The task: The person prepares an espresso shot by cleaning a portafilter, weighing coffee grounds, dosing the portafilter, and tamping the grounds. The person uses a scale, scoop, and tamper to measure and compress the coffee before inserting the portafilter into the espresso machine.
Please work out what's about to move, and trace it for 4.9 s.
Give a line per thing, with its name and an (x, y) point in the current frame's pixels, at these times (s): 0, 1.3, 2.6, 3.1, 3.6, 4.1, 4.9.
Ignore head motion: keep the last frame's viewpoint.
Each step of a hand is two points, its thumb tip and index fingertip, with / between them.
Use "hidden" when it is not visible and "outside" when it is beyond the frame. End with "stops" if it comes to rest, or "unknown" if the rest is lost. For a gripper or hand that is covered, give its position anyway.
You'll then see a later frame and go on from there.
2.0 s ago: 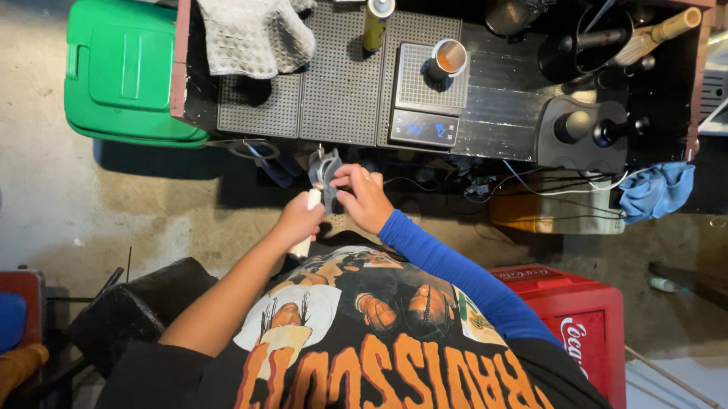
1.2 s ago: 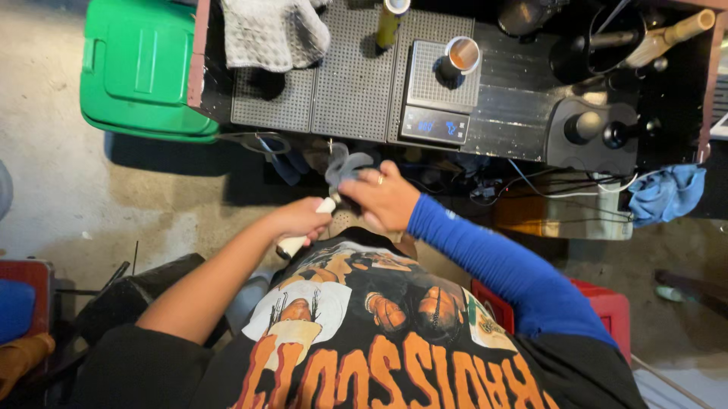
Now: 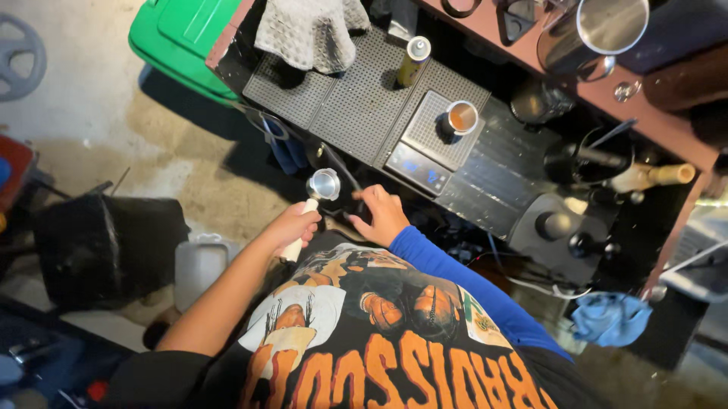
white-handled portafilter: (312, 206) (384, 116) (369, 173) (368, 176) (375, 165) (424, 167) (540, 209)
black and silver dosing cup: (460, 119) (460, 135) (384, 136) (380, 142) (400, 138) (465, 149) outside
left hand: (320, 217)/(317, 216) (381, 131)/(377, 109) (367, 168)/(371, 192) (366, 198)/(355, 208) (365, 189)/(354, 197) (408, 189)/(392, 196) (519, 231)/(496, 235)
right hand: (352, 218)/(354, 200) (441, 140)/(469, 128) (378, 157)/(393, 131) (379, 162)/(389, 134) (396, 159)/(412, 128) (452, 167)/(479, 140) outside

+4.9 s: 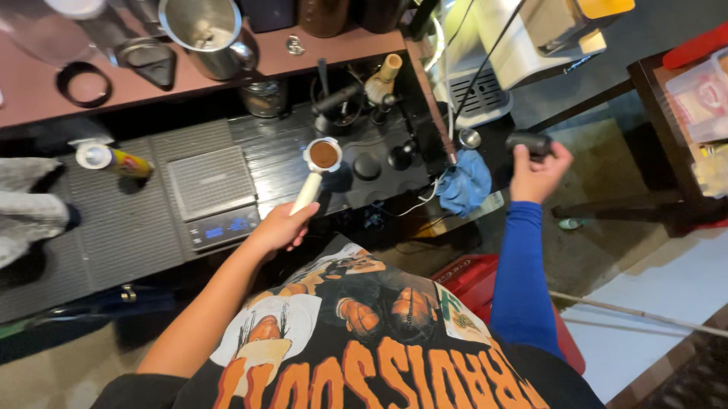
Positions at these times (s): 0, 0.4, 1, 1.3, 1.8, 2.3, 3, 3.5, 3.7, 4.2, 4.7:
white-handled portafilter: (314, 178) (298, 182) (288, 180) (267, 181) (223, 196) (231, 188) (320, 187) (341, 182) (347, 181) (348, 180) (304, 188)
black and silver dosing cup: (530, 144) (483, 107) (471, 97) (471, 97) (471, 97) (471, 97) (471, 97) (471, 97) (471, 97) (471, 97) (492, 133)
black dosing ring: (84, 84) (84, 84) (84, 84) (84, 84) (84, 84) (232, 115) (336, 161) (363, 156) (368, 155) (361, 160) (311, 166)
left hand: (315, 208)/(307, 224) (305, 208)/(301, 225) (297, 206)/(295, 219) (273, 211)/(272, 225) (230, 224)/(227, 241) (232, 218)/(232, 232) (313, 213)/(304, 227) (338, 207)/(329, 220) (344, 207)/(335, 219) (346, 205)/(340, 218) (309, 213)/(305, 226)
right hand: (520, 146)/(554, 140) (467, 105)/(490, 98) (385, 82)/(385, 79) (277, 116)/(272, 108) (72, 107)/(58, 86) (241, 133)/(243, 129) (327, 179)/(343, 126) (356, 174)/(374, 122) (361, 171)/(377, 118) (481, 141)/(505, 132) (477, 132)/(499, 126)

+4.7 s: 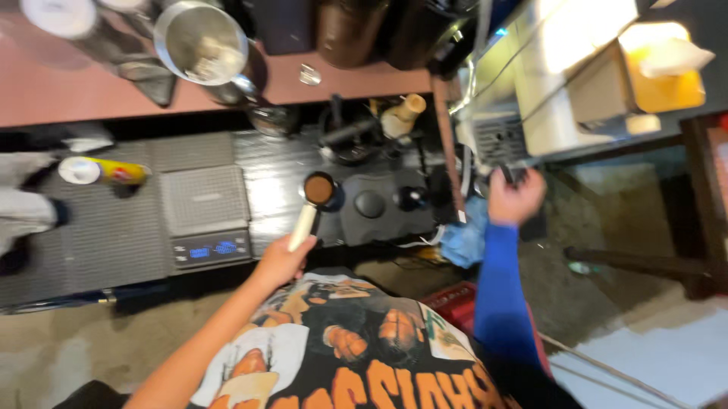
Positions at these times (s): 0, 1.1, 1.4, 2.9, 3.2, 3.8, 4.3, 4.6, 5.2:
white-handled portafilter: (309, 211) (293, 212) (294, 217) stops
black and silver dosing cup: (513, 175) (270, 67) stops
black dosing ring: (320, 189) (298, 186) (297, 192) stops
black-handled coffee stirring tool: hidden (407, 134) (407, 138) (300, 191) (297, 186) (288, 180) (292, 178) (297, 183) (288, 186)
left hand: (312, 239)/(307, 251) (296, 238)/(292, 241) (297, 243)/(285, 243) (298, 244)/(288, 240) (298, 243)/(289, 240) (297, 241)/(288, 240) (297, 242)/(287, 238) (296, 244)/(285, 240) (297, 246)/(285, 246)
right hand: (497, 170)/(522, 166) (393, 137)/(410, 121) (391, 139)/(405, 127) (298, 201)/(291, 184) (295, 197)/(287, 179) (287, 188)/(277, 170) (291, 186)/(285, 168) (294, 192)/(287, 174) (287, 196)/(280, 178)

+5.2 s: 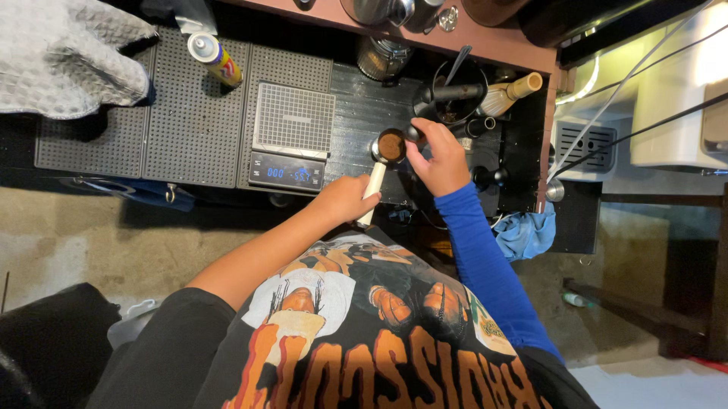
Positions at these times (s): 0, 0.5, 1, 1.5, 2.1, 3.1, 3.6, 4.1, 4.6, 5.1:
black-handled coffee stirring tool: (412, 133) (400, 133) (394, 140) (397, 145) (407, 149) (411, 142) (404, 146) (405, 130) (409, 129) (416, 137)
right hand: (408, 142)/(413, 122) (401, 141)/(403, 120) (393, 148)/(396, 127) (394, 154)/(396, 131) (407, 159)/(410, 138) (409, 152)/(413, 131) (403, 155)/(407, 134) (405, 140)/(409, 118) (408, 139)/(412, 117) (414, 147)/(418, 126)

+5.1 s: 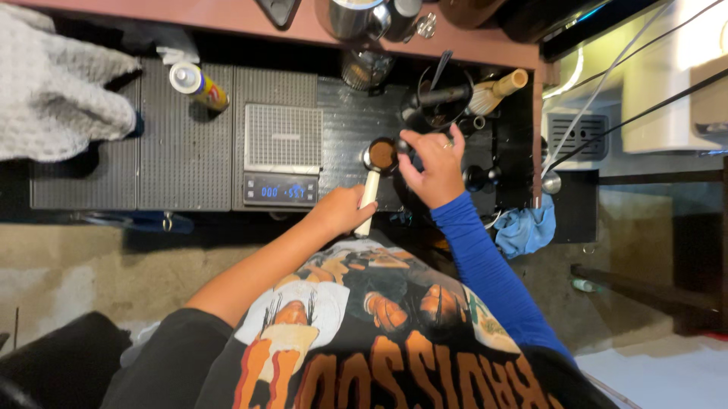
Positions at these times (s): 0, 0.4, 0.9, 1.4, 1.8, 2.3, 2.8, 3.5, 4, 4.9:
black-handled coffee stirring tool: (402, 147) (400, 150) (395, 157) (385, 156) (386, 154) (378, 150) (385, 145) (388, 139) (391, 146) (393, 156)
right hand: (401, 157)/(403, 135) (400, 163)/(402, 140) (396, 167)/(398, 145) (387, 167)/(386, 147) (386, 163)/(385, 142) (381, 160)/(381, 140) (384, 152)/(384, 132) (389, 149)/(390, 128) (389, 155)/(390, 136) (391, 166)/(392, 147)

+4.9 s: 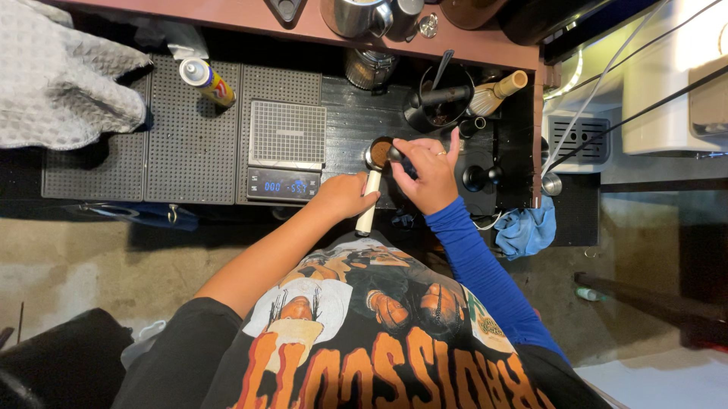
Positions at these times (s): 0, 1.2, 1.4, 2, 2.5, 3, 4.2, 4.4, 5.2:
white-handled portafilter: (374, 177) (374, 177) (374, 178) (372, 179) (373, 178) (372, 177) (373, 177) (370, 177) (389, 216)
black dosing ring: (382, 153) (384, 154) (383, 154) (381, 155) (383, 155) (380, 155) (382, 151) (379, 153) (401, 196)
black-handled coffee stirring tool: (395, 153) (408, 148) (400, 147) (397, 143) (400, 138) (387, 141) (390, 158) (425, 153) (491, 203)
left hand: (377, 198)/(360, 192) (376, 197)/(360, 188) (377, 197)/(361, 187) (375, 197)/(360, 187) (374, 197)/(360, 186) (374, 198)/(359, 189) (382, 201)/(359, 189) (375, 206)/(358, 191) (386, 243)/(371, 230)
right hand: (392, 164)/(393, 145) (402, 159)/(407, 139) (399, 157)/(402, 137) (398, 154)/(401, 133) (396, 148)/(399, 128) (386, 152)/(387, 132) (389, 169)/(390, 149) (421, 164)/(427, 143) (479, 212)/(498, 195)

